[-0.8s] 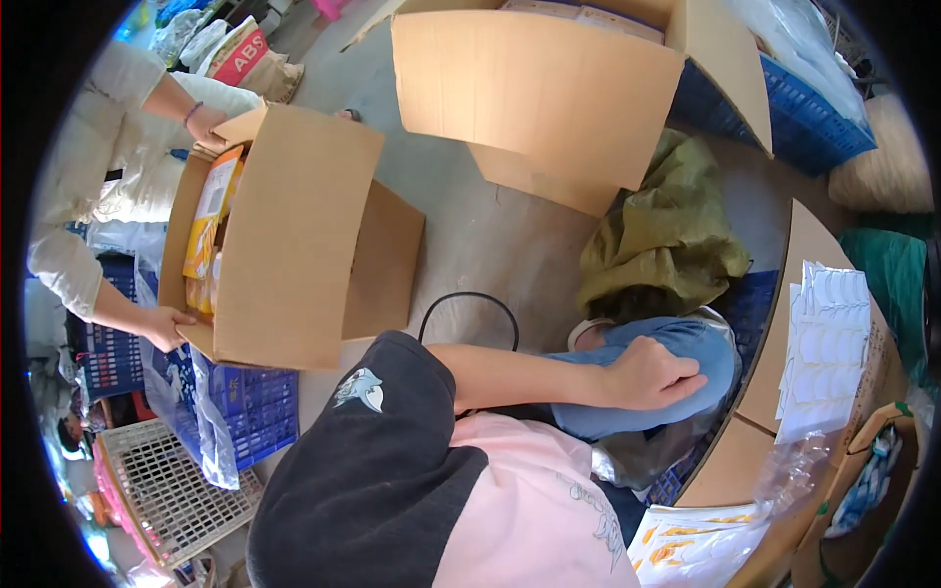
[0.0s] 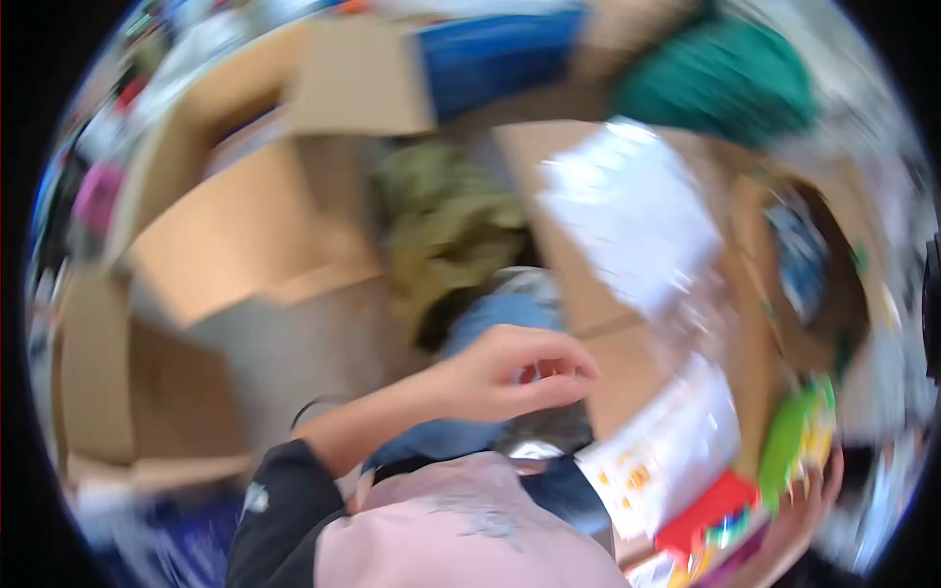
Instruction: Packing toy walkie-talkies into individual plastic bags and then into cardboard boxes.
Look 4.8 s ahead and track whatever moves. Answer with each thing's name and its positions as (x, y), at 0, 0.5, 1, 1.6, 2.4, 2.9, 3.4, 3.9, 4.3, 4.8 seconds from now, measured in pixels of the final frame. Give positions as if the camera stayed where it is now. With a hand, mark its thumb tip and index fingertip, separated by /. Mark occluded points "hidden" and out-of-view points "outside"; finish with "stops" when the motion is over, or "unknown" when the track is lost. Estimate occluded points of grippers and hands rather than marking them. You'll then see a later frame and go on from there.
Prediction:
bunch of yellow toy walkie-talkies: hidden hidden hidden hidden hidden hidden hidden hidden (835, 439) (799, 387)
large open cardboard box with purple packages: (265, 191) (265, 191) (265, 191) (265, 191) (229, 198) (253, 163) (246, 179) (242, 180) (249, 178) (237, 182)
right hand: (821, 474)/(837, 449) (760, 568)/(790, 537) (761, 554)/(788, 521) (801, 482)/(810, 473) (764, 231)/(775, 211) (785, 230)/(791, 219) (829, 300)/(835, 288) (860, 351)/(860, 341) (858, 465)/(862, 455) (857, 404)/(844, 373)

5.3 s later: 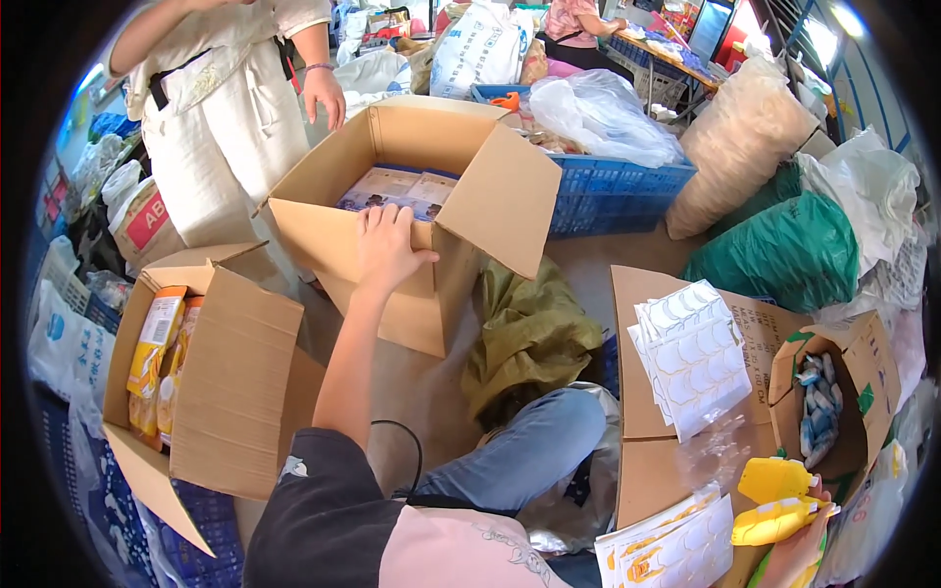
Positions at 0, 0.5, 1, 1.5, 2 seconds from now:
bunch of yellow toy walkie-talkies: (775, 501) (764, 522) (749, 557) (766, 545) (781, 535)
large open cardboard box with purple packages: (407, 213) (437, 218) (494, 260) stops
left hand: (432, 255)/(410, 224) (426, 253)/(412, 213) (645, 446)/(674, 433) (695, 420)/(695, 395) (713, 388)/(714, 378)
right hand: (832, 507)/(825, 487) (813, 531)/(811, 512) (799, 550)/(790, 542) (755, 523)/(769, 520) (687, 546)/(707, 532)

